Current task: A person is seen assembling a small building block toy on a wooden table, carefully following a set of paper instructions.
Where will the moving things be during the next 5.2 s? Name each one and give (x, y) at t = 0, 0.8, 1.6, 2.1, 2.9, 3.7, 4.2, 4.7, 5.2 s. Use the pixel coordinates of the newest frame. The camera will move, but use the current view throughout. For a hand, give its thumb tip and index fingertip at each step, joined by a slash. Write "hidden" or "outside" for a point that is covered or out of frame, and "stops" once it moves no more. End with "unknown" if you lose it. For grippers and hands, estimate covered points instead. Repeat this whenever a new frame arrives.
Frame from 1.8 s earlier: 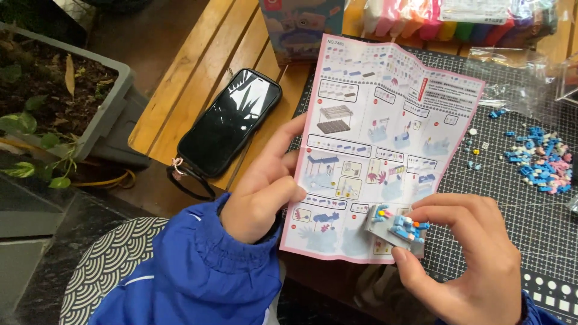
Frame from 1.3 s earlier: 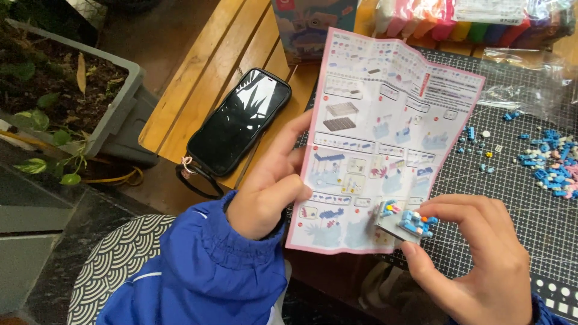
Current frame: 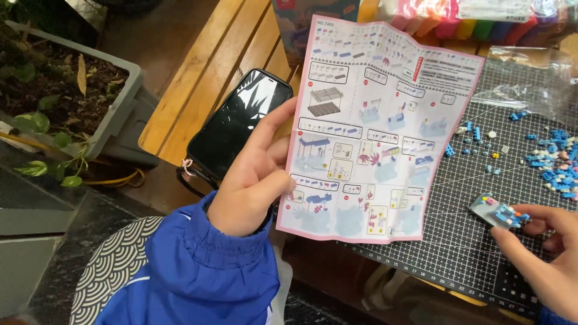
pink-bordered instruction sheet: (370, 131) (412, 163) (418, 164) (342, 144) (358, 142) (358, 142) (358, 142) (359, 142) (356, 117)
left hand: (294, 176)/(297, 100) (320, 216)/(330, 117) (326, 212)/(325, 121) (282, 164)/(271, 111) (316, 170)/(308, 117) (314, 172)/(309, 121) (313, 172)/(309, 121) (311, 172)/(308, 120) (309, 163)/(300, 100)
right hand: (498, 231)/(515, 208) (359, 285)/(391, 236) (370, 271)/(386, 234) (451, 242)/(445, 232) (491, 153)/(501, 148) (500, 145)/(508, 136) (495, 145)/(501, 138) (495, 145)/(503, 141) (492, 143)/(504, 142)

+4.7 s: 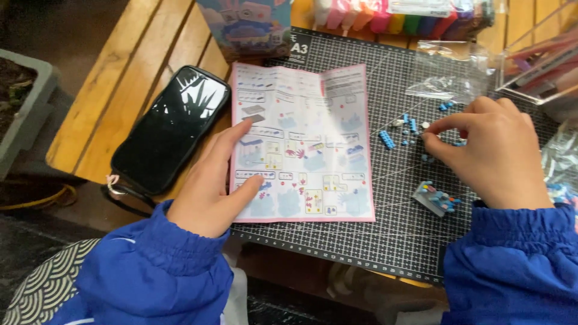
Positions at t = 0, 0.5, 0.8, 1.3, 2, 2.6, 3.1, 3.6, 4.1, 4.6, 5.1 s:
pink-bordered instruction sheet: (303, 143) (292, 121) (296, 116) (299, 146) (302, 151) stops
tiny light blue brick: hidden hidden hidden (439, 128) (385, 179) (368, 202) (361, 213) (365, 197) (361, 188) (359, 190) (369, 207)
tiny light blue brick: hidden hidden hidden hidden hidden hidden hidden hidden hidden (407, 135) (376, 207)
left hand: (256, 178)/(248, 122) (247, 173)/(231, 103) (248, 180)/(231, 105) (257, 176)/(243, 122) (356, 203)/(356, 178) (359, 206)/(360, 202) (355, 215)/(354, 212) (361, 208)/(361, 203) (353, 197)/(360, 197) (352, 196)/(359, 200) (361, 212)/(366, 209)
right hand: (427, 136)/(434, 132) (425, 133)/(435, 132) (423, 133)/(433, 133) (450, 128)/(448, 124) (394, 181)/(388, 174) (378, 201)/(370, 193) (372, 212)/(361, 206) (380, 208)/(367, 189) (412, 136)/(417, 134) (412, 135)/(416, 137) (386, 205)/(376, 204)

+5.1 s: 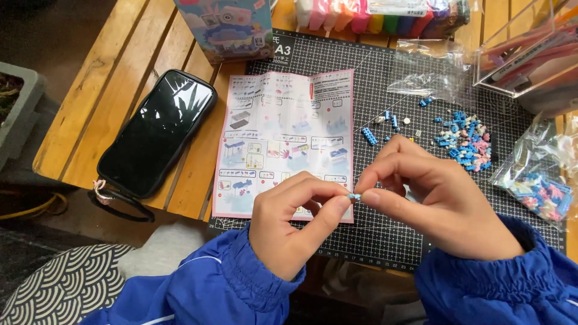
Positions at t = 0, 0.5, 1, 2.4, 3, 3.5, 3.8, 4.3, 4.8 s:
pink-bordered instruction sheet: (286, 146) (286, 146) (286, 146) (286, 146) (286, 146) (286, 146) (286, 146) (311, 142) (337, 123)
tiny light blue brick: (350, 196) (350, 202) (348, 198) (332, 179) (334, 179) (344, 180) (337, 179) (334, 180) (349, 175)
tiny light blue brick: (358, 196) (355, 202) (354, 195) (334, 177) (336, 178) (346, 178) (339, 178) (337, 180) (351, 175)
left hand: (343, 201)/(348, 198) (345, 204)/(347, 210) (341, 202)/(343, 209) (323, 186)/(328, 193) (325, 185)/(329, 194) (318, 185)/(327, 194) (275, 177)/(227, 135) (265, 164)/(223, 109) (267, 163)/(202, 105)
right hand: (367, 193)/(358, 193) (365, 198)/(356, 197) (360, 189)/(354, 199) (343, 178)/(339, 182) (343, 182)/(341, 181) (346, 185)/(340, 178) (339, 184)/(334, 179) (338, 186)/(332, 175) (351, 179)/(349, 167)

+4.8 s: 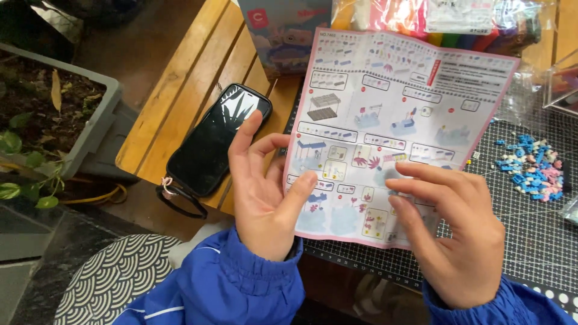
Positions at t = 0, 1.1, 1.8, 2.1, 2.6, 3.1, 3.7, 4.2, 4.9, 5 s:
pink-bordered instruction sheet: (384, 140) (397, 126) (397, 127) (397, 127) (394, 125) (339, 143) (334, 147) stops
tiny light blue brick: (393, 192) (394, 193) (393, 194) (393, 194) (392, 194) (362, 213) (382, 208) (387, 205) stops
tiny light blue brick: (396, 192) (396, 193) (396, 194) (396, 194) (394, 194) (364, 213) (384, 208) (389, 206) stops
left hand: (312, 174)/(257, 117) (309, 175)/(256, 122) (309, 179)/(258, 125) (309, 178)/(258, 126) (306, 177)/(260, 127) (300, 166)/(276, 125) (369, 205)/(379, 201) (381, 210)/(384, 207) (383, 209)/(386, 210) (382, 210)/(386, 211)
right hand: (395, 197)/(393, 184) (398, 195)/(400, 180) (397, 196)/(398, 181) (397, 195)/(399, 182) (397, 195)/(397, 182) (362, 213)/(366, 206) (396, 213)/(385, 194) (403, 206)/(395, 184) (467, 150)/(468, 140) (466, 150)/(466, 143)

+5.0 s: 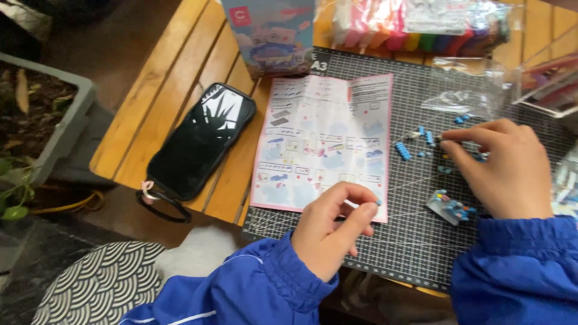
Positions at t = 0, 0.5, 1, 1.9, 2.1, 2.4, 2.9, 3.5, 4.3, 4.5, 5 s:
pink-bordered instruction sheet: (323, 146) (323, 146) (323, 146) (323, 146) (323, 146) (323, 146) (323, 146) (323, 146) (321, 144) (327, 129) (390, 143)
tiny light blue brick: (377, 203) (381, 204) (372, 194) (373, 201) (372, 203) (372, 205) (380, 202) (386, 209) (396, 196) (396, 197) (417, 191)
tiny light blue brick: (378, 203) (383, 204) (374, 193) (374, 202) (373, 204) (373, 206) (381, 203) (389, 210) (399, 196) (398, 197) (420, 191)
tiny round white piece: (439, 137) (437, 138) (404, 181) (377, 199) (376, 201) (376, 205) (383, 201) (387, 208) (399, 194) (399, 195) (419, 189)
left hand: (373, 206)/(376, 206) (374, 208)/(377, 212) (365, 201)/(366, 197) (371, 205)/(369, 206) (370, 207)/(368, 207) (368, 210)/(367, 213) (378, 206)/(379, 202) (377, 211)/(384, 211) (286, 173)/(260, 133) (290, 164)/(259, 121) (328, 182)/(308, 135)
right hand: (447, 145)/(447, 139) (441, 142)/(445, 138) (411, 189)/(399, 180) (385, 204)/(376, 212) (382, 206)/(375, 212) (383, 208)/(380, 216) (391, 204)/(381, 207) (395, 218)/(390, 203) (403, 202)/(399, 195) (400, 201)/(396, 196) (423, 193)/(424, 187)

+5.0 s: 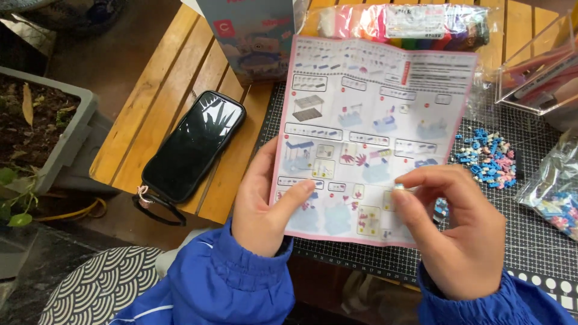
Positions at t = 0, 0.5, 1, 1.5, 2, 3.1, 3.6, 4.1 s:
pink-bordered instruction sheet: (370, 142) (407, 144) (404, 143) (400, 144) (404, 139) (309, 156) (314, 156) (314, 156)
tiny light blue brick: (396, 188) (444, 171) (443, 170) (449, 168) (448, 166) (461, 202) (433, 207) (447, 209)
tiny light blue brick: (399, 188) (447, 171) (445, 170) (451, 167) (450, 165) (463, 202) (435, 208) (451, 209)
tiny round white piece: (400, 186) (449, 169) (447, 168) (453, 165) (453, 164) (464, 200) (434, 206) (454, 207)
left hand: (309, 181)/(292, 136) (321, 195)/(302, 145) (319, 197)/(303, 145) (320, 196)/(303, 146) (308, 192)/(308, 145) (257, 180)/(268, 142) (269, 195)/(245, 137) (405, 207)/(420, 170)
right hand: (402, 189)/(403, 184) (447, 173)/(452, 168) (446, 172)/(450, 167) (456, 171)/(452, 168) (452, 169)/(454, 164) (466, 207)/(462, 199) (438, 214)/(430, 208) (461, 212)/(446, 201)

